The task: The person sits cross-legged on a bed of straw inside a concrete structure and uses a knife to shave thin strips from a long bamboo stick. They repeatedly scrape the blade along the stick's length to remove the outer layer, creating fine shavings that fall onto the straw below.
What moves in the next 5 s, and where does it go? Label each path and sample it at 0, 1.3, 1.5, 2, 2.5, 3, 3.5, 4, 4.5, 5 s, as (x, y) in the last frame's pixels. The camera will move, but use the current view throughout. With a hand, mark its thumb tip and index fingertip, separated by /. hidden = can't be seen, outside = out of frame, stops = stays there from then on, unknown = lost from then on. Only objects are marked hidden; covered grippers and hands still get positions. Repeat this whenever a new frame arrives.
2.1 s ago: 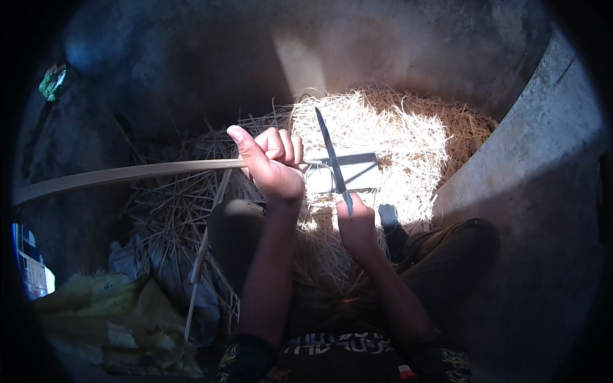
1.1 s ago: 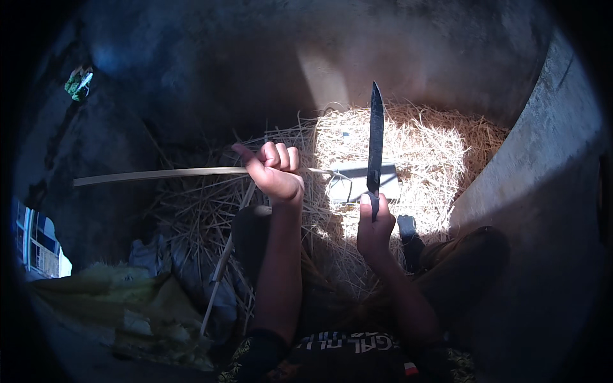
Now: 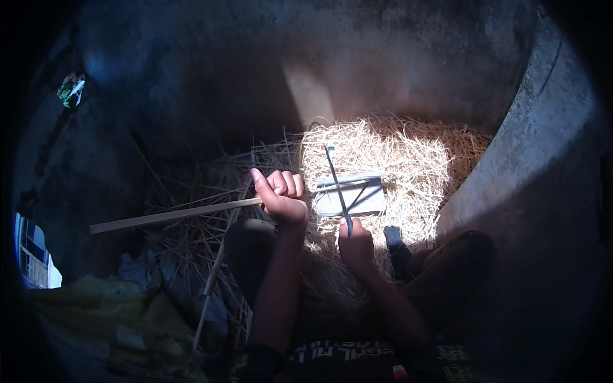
long thin bamboo strip: (232, 205) (222, 191) (214, 194) (205, 190) (202, 195) (200, 188) (200, 184) (199, 188) (227, 182) (204, 209)
large dark-bladed knife: (339, 191) (326, 204) (329, 190) (349, 177) (342, 183) (314, 203) (325, 187) (355, 180) (321, 190) (353, 169)
left hand: (247, 173)/(275, 196) (240, 161)/(274, 186) (244, 164)/(276, 192) (226, 166)/(259, 188) (229, 170)/(259, 196) (228, 167)/(257, 193) (232, 166)/(262, 195) (231, 169)/(263, 195) (262, 168)/(285, 195) (211, 177)/(247, 204)
right hand: (344, 222)/(347, 229) (332, 229)/(335, 235) (334, 224)/(336, 229) (344, 218)/(342, 227) (335, 228)/(336, 235) (323, 230)/(327, 241) (333, 222)/(335, 231) (341, 224)/(333, 232) (328, 222)/(331, 229) (348, 214)/(344, 222)

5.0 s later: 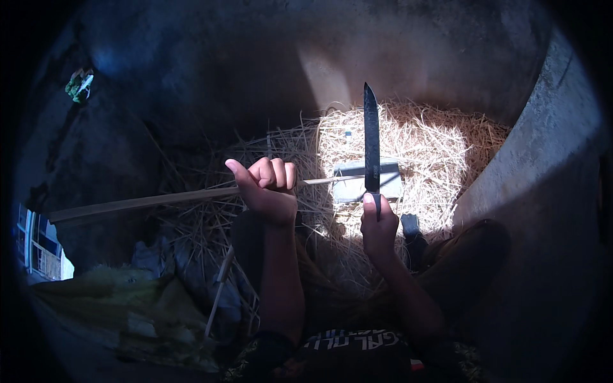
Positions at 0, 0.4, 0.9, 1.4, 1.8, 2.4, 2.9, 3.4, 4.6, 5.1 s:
long thin bamboo strip: (218, 192) (231, 183) (227, 188) (228, 173) (238, 168) (213, 192) (238, 190) (252, 181) (342, 169) (350, 172)
large dark-bladed knife: (373, 153) (345, 181) (350, 177) (371, 186) (349, 189) (380, 196) (350, 246) stops
blue utility cutter: hidden hidden hidden (363, 265) (363, 265) (363, 265) (374, 248) (385, 228) (414, 128) (400, 163)
left hand: (225, 159)/(263, 187) (259, 153)/(288, 184) (251, 153)/(285, 180) (252, 151)/(281, 175) (260, 150)/(289, 174) (227, 165)/(262, 182) (190, 199)/(224, 183) (203, 187)/(238, 170) (348, 171)/(352, 180) (349, 180)/(351, 194)
right hand: (367, 199)/(362, 208) (357, 213)/(362, 217) (357, 210)/(363, 216) (375, 208)/(381, 216) (357, 215)/(362, 225) (372, 215)/(374, 225) (379, 256)/(386, 254) (385, 230)/(387, 235) (364, 134)/(361, 138) (369, 137)/(374, 150)

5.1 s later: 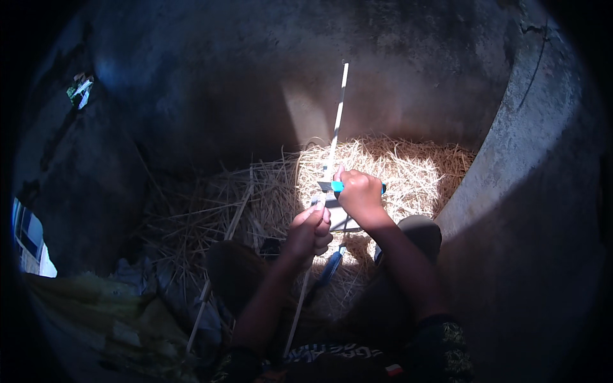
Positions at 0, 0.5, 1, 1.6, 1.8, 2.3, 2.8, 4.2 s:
long thin bamboo strip: (323, 201) (335, 213) (344, 213) (325, 210) (339, 215) (347, 219) (353, 220) (355, 217)
blue utility cutter: (351, 188) (367, 124) (430, 74) (245, 205) (315, 158) (319, 192) (309, 213) (302, 201)
left hand: (322, 208)/(323, 220) (331, 221)/(332, 241) (334, 230)/(333, 248) (322, 213)/(324, 232) (337, 223)/(338, 242) (344, 229)/(346, 247) (347, 228)/(351, 246) (349, 232)/(355, 249)
right hand: (341, 171)/(345, 182) (375, 119)/(376, 121) (433, 78)/(436, 81) (338, 171)/(351, 183) (362, 133)/(371, 146) (372, 171)/(383, 176) (364, 194)/(377, 205) (368, 166)/(381, 179)

